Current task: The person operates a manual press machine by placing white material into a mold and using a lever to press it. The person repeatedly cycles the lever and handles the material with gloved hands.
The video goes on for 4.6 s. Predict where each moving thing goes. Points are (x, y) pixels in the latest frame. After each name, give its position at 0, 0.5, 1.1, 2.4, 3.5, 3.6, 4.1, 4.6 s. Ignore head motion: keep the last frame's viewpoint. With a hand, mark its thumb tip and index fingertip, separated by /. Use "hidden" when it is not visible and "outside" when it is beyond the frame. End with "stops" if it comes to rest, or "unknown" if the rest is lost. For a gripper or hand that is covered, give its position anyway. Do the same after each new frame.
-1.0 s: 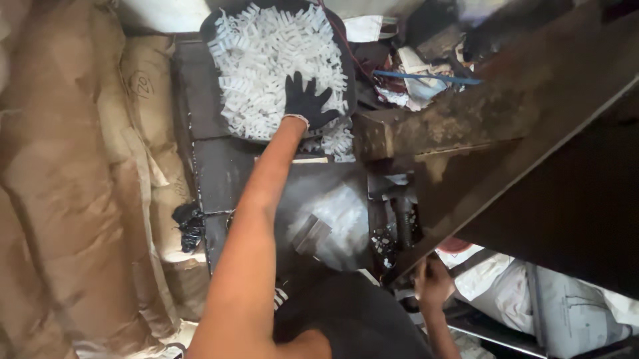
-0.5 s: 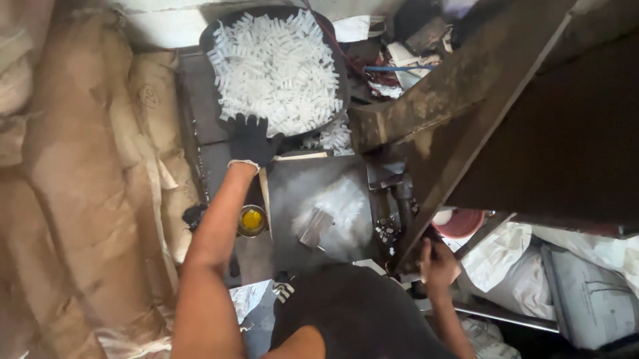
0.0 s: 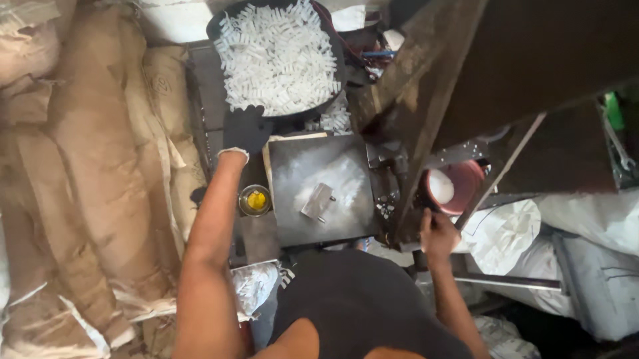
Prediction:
metal mold block: (318, 202) (318, 202) (318, 202) (358, 163) (385, 142) (382, 150) (382, 150) hidden
long steel vise handle bar: (484, 279) (484, 279) (484, 279) (484, 279) (484, 279) (484, 279) (412, 256) (444, 270)
left hand: (271, 123)/(261, 110) (381, 171)/(370, 148) (363, 198)/(357, 184) (359, 180)/(349, 157) (379, 151)/(376, 142) (362, 155)/(364, 151) (329, 212)/(330, 213) (351, 281)/(339, 273)
right hand: (427, 210)/(430, 216) (427, 214)/(429, 217) (412, 234)/(412, 233) (433, 205)/(435, 202) (425, 201)/(427, 200) (433, 212)/(436, 212) (394, 230)/(396, 231) (528, 282)/(502, 269)

